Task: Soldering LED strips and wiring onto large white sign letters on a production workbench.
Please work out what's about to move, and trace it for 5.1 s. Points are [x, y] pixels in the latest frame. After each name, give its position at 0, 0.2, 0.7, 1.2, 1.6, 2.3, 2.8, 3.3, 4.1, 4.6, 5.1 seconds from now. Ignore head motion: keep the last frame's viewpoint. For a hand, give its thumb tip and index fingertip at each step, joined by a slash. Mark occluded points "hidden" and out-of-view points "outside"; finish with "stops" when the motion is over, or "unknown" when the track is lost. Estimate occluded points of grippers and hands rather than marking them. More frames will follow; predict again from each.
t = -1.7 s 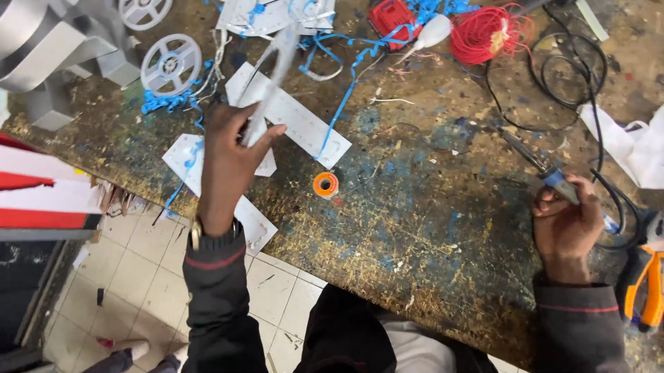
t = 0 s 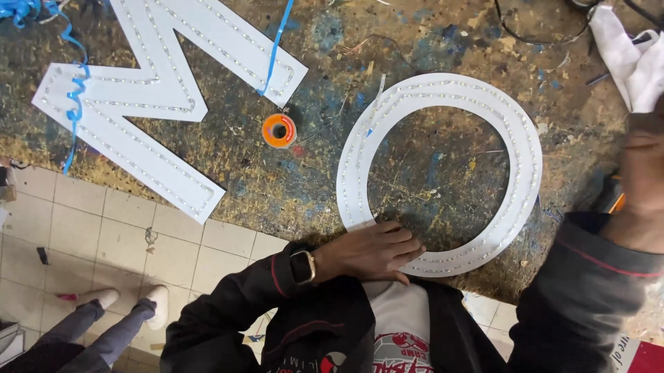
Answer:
blue-handled soldering iron: hidden [590, 82] [554, 85] [550, 84] [549, 82] [553, 84] [546, 85] stops
left hand: [407, 285]/[419, 247] [366, 198]/[376, 187] [380, 129]/[370, 117] [383, 116]/[374, 111] [377, 111]/[376, 106] [363, 144]/[376, 138] [359, 151]/[360, 139] [367, 158]/[369, 129] [364, 163]/[369, 123] [367, 165]/[376, 141] [362, 166]/[357, 163]
right hand: outside [622, 89]/[603, 83] [582, 87]/[565, 83] [579, 89]/[564, 83] [577, 89]/[561, 84] [578, 91]/[563, 83] [578, 100]/[558, 83] [571, 96]/[553, 92] [569, 97]/[546, 109] stops

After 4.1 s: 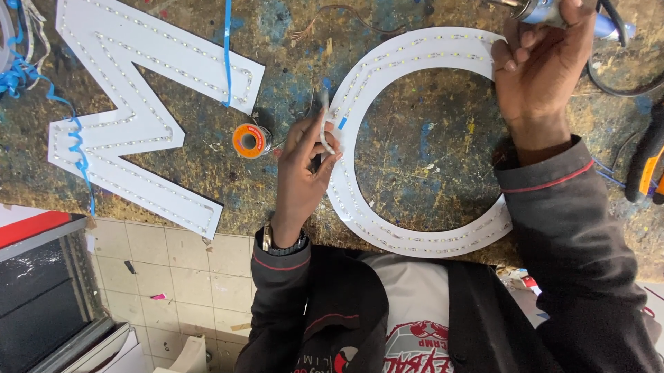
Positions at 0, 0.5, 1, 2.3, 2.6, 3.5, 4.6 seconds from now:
left hand: [338, 153]/[326, 112] [340, 156]/[341, 129] [336, 157]/[329, 155] [337, 157]/[336, 158] [338, 159]/[337, 158] [342, 157]/[339, 159] [336, 152]/[317, 134]

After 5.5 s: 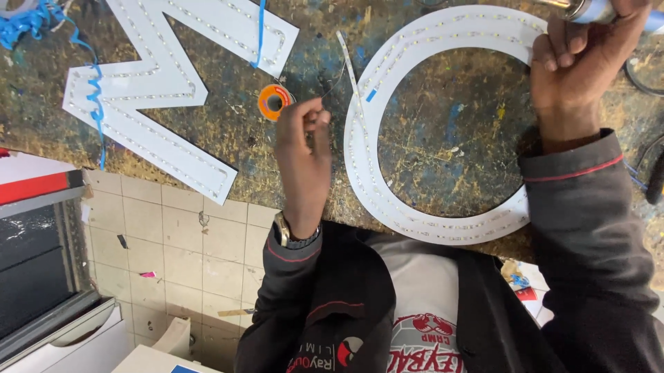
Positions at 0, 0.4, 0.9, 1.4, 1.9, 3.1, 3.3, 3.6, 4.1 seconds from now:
blue-handled soldering iron: [586, 7] [576, 15] [558, 17] [564, 19] [556, 22] [524, 38] [475, 86] [468, 94] [461, 99]
orange spool of solder wire: [275, 103] [275, 103] [268, 115] [288, 128] [277, 131] stops
left hand: [325, 118]/[319, 99] [321, 81]/[324, 79] [309, 80]/[304, 60] [285, 111]/[272, 109] [234, 92]/[228, 84] [348, 149]/[353, 138] [344, 151]/[342, 143] [343, 152]/[345, 148] [355, 146]/[352, 142]
right hand: [631, 22]/[592, 31] [630, 8]/[582, 14] [606, 11]/[570, 39] [600, 13]/[571, 52] [611, 18]/[572, 49] [581, 18]/[538, 44] [490, 55]/[483, 78] [467, 73]/[471, 90] [464, 83]/[461, 81]

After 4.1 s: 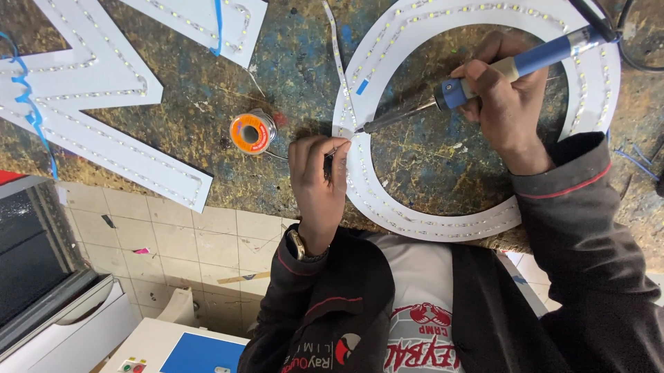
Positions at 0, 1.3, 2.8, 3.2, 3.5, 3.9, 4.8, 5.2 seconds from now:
blue-handled soldering iron: [472, 86] [504, 50] [477, 90] [477, 88] [477, 89] [475, 88] [477, 87] [482, 82]
left hand: [347, 148]/[344, 142] [351, 145]/[346, 140] [356, 143]/[345, 138] stops
right hand: [477, 68]/[473, 63] [555, 29]/[512, 39] [484, 73]/[478, 79] [483, 71]/[477, 78] [482, 73]/[476, 78] [485, 75]/[475, 76] [484, 75]/[475, 75] [492, 65]/[486, 71]

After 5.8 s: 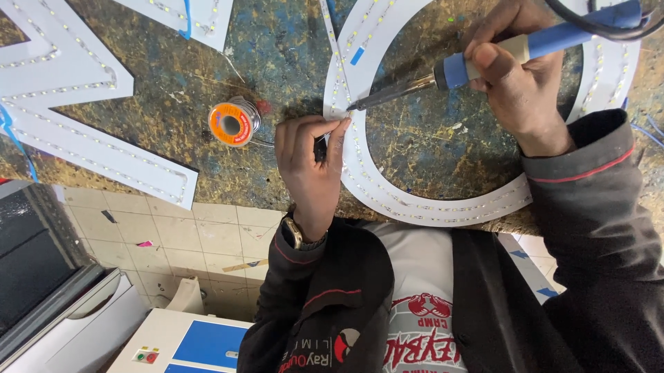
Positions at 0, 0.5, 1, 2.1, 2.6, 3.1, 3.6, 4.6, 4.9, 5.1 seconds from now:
blue-handled soldering iron: [478, 63] [479, 60] [479, 62] [484, 58] [482, 61] [491, 55] [483, 58] stops
left hand: [349, 124]/[337, 124] [348, 124]/[337, 124] [349, 124]/[336, 124] [338, 129]/[332, 131] [337, 130]/[331, 134] [341, 127]/[335, 130] stops
right hand: [483, 52]/[475, 50] [483, 43]/[478, 48] [484, 41]/[480, 49] [493, 34]/[486, 44] [485, 42]/[478, 50] [504, 29]/[496, 43] [492, 34]/[486, 48] stops

